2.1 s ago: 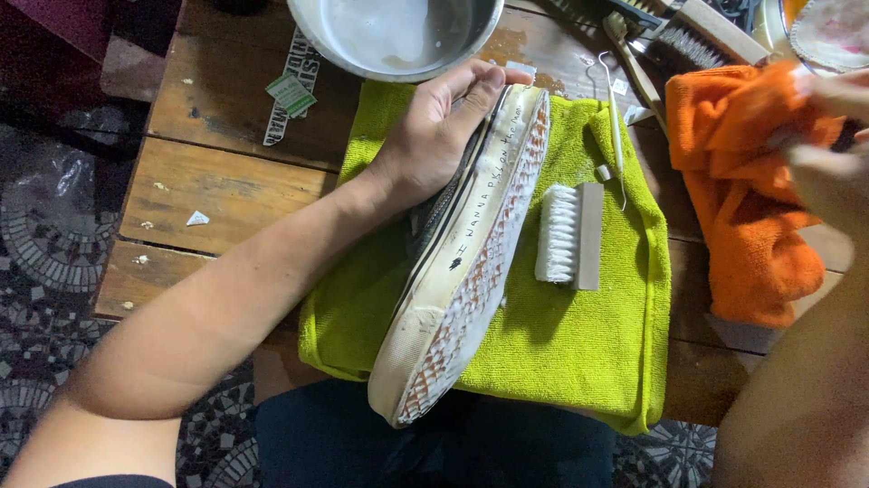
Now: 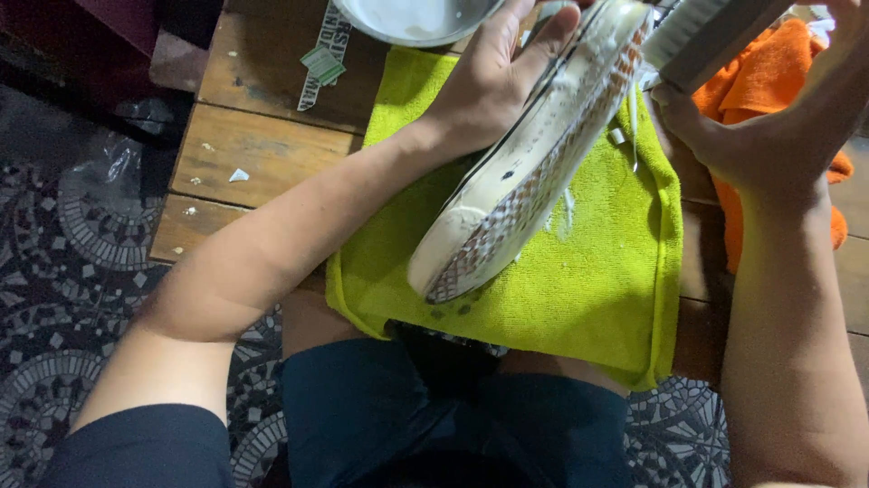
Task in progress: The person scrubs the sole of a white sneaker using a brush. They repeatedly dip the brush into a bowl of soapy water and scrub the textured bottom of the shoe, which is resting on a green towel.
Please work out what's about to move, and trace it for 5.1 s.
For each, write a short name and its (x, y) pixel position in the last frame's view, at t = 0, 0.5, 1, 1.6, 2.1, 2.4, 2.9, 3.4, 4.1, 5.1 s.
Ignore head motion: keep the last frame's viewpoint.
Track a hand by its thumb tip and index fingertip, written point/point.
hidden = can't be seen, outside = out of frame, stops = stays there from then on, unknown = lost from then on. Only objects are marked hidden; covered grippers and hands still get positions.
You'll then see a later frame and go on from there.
white-soled sneaker: (532, 152) (520, 145) (512, 165) (510, 155) (511, 164) (522, 173) (516, 174) (510, 153) (511, 145) (515, 140)
white-bristled wooden scrub brush: (713, 30) (735, 12) outside outside outside outside outside outside (503, 229) (501, 251)
left hand: (569, 21)/(590, 5) (537, 52)/(543, 3) (519, 40)/outside (509, 38)/outside (510, 39)/(500, 2) (516, 95)/(535, 77) (512, 72)/(526, 82) (512, 41)/outside (534, 73)/outside (524, 61)/(532, 9)
right hand: (669, 75)/outside (688, 78)/outside (478, 6)/outside (434, 31)/outside outside (425, 46)/outside (433, 42)/outside outside (486, 287)/(539, 211) (477, 296)/(513, 230)

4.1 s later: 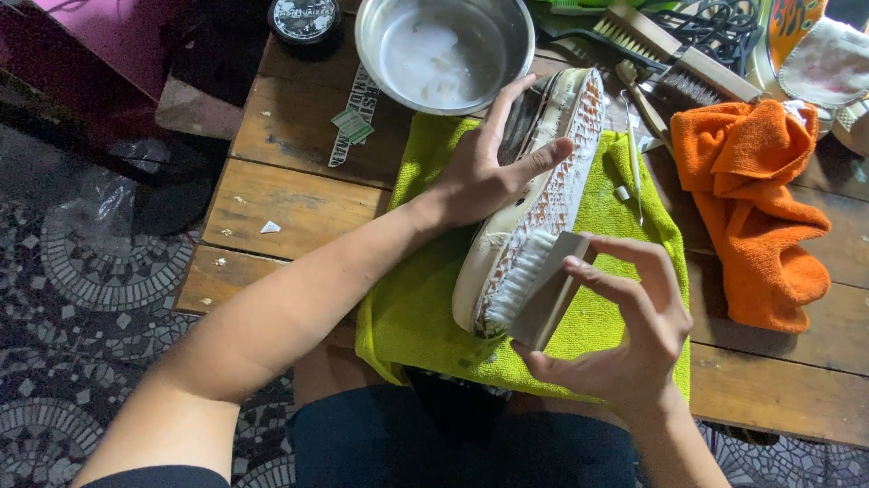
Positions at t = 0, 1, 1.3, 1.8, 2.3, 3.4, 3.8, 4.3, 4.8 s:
white-bristled wooden scrub brush: (540, 287) (537, 306) (539, 286) (546, 306) (541, 294) (518, 332) (522, 297) (489, 325) (557, 238)
left hand: (563, 147)/(537, 70) (550, 134)/(548, 85) (550, 135)/(547, 85) (552, 138)/(549, 88) (550, 139)/(549, 89) (549, 138)/(546, 92) (550, 137)/(549, 92) (550, 137)/(548, 91) (557, 132)/(554, 87)
right hand: (520, 339)/(570, 268) (508, 346)/(544, 285) (505, 335)/(542, 285) (498, 375)/(548, 308) (511, 343)/(536, 302) (496, 376)/(528, 320) (507, 373)/(531, 279) (488, 370)/(506, 316) (531, 298)/(565, 221)

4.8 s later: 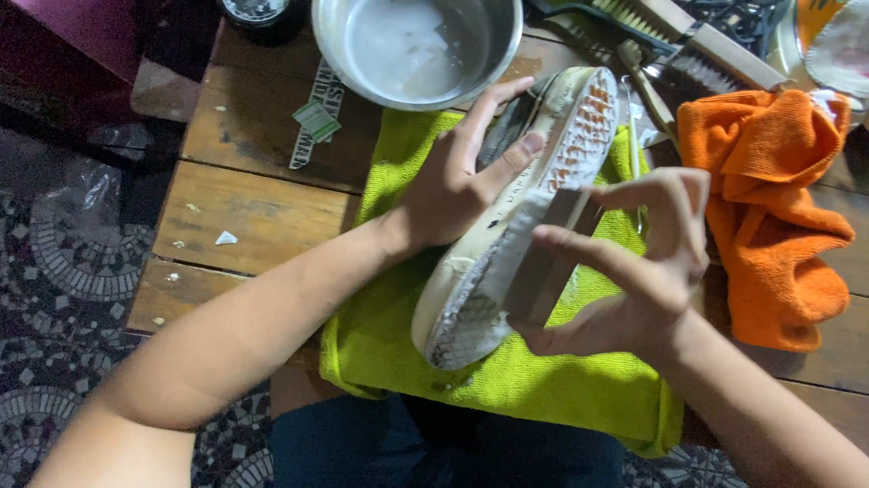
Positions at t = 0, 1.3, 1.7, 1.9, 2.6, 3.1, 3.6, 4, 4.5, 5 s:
white-bristled wooden scrub brush: (540, 256) (452, 388) (539, 282) (473, 369) (546, 284) (519, 320) (501, 352) (481, 381) (491, 372) (543, 286)
right hand: (510, 322)/(548, 239) (437, 414)/(474, 351) (492, 336)/(539, 281) (458, 405)/(484, 336) (503, 343)/(552, 278) (483, 360)/(512, 315) (450, 403)/(510, 349) (471, 402)/(509, 361) (472, 396)/(507, 348) (511, 345)/(540, 290)

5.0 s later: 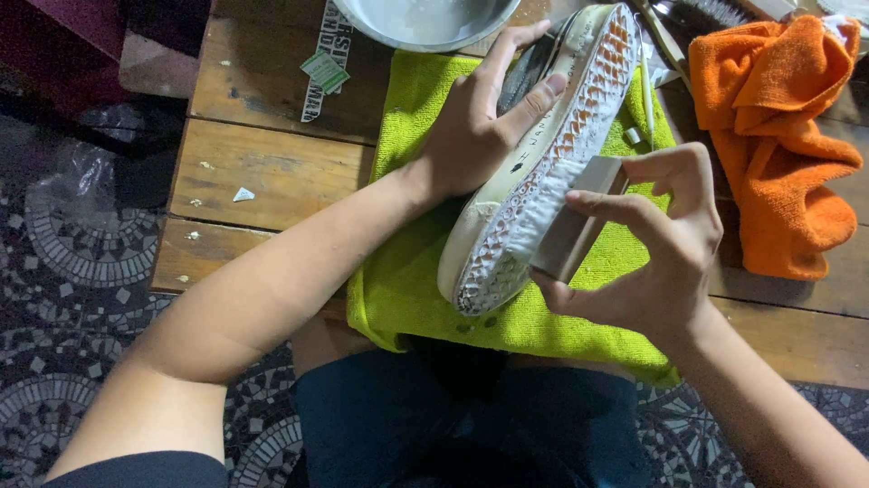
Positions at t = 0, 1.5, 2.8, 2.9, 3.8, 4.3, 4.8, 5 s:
white-bristled wooden scrub brush: (566, 217) (628, 71) (620, 112) (619, 83) (626, 92) (621, 94) (621, 97) (615, 139)
right hand: (535, 278)/(564, 220) (597, 117)/(640, 55) (592, 157)/(642, 79) (587, 127)/(628, 43) (614, 130)/(647, 43) (594, 124)/(639, 70) (586, 152)/(633, 55) (593, 193)/(611, 111)

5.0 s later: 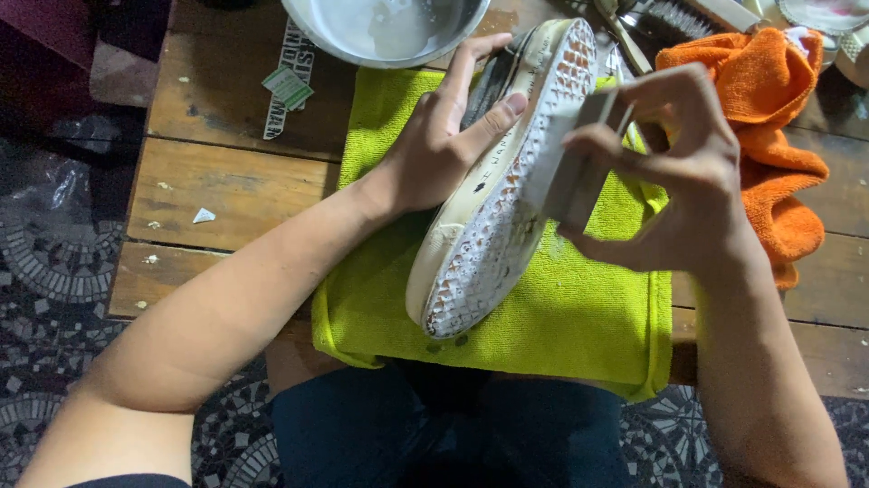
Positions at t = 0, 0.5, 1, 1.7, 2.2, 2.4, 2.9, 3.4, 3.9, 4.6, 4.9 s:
white-bristled wooden scrub brush: (578, 161) (573, 163) (548, 211) (528, 223) (532, 209) (550, 182) (507, 251) (545, 183) (513, 232) (505, 241) (504, 277)
right hand: (560, 214)/(573, 134) (550, 238)/(575, 147) (529, 258)/(549, 189) (517, 230)/(556, 156) (522, 254)/(550, 174) (524, 237)/(569, 138) (494, 257)/(551, 187) (498, 248)/(538, 171) (491, 272)/(530, 192) (502, 243)/(553, 186) (484, 285)/(534, 206)

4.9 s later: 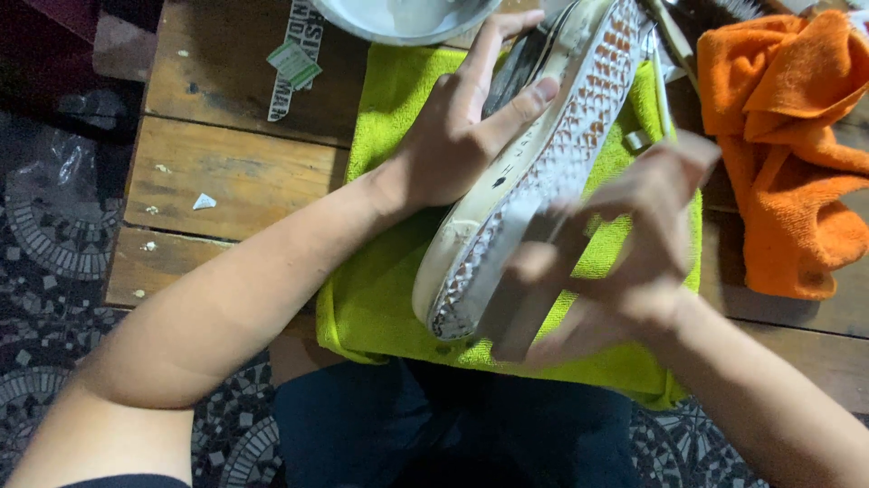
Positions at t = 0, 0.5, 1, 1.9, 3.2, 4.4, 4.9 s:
white-bristled wooden scrub brush: (525, 278) (586, 199) (574, 210) (629, 131) (617, 117) (657, 38) (617, 106)
right hand: (503, 285)/(563, 201) (566, 250)/(597, 159) (561, 260)/(585, 176) (604, 159)/(639, 77) (591, 156)/(645, 46) (627, 92)/outside (590, 150)/(640, 44)

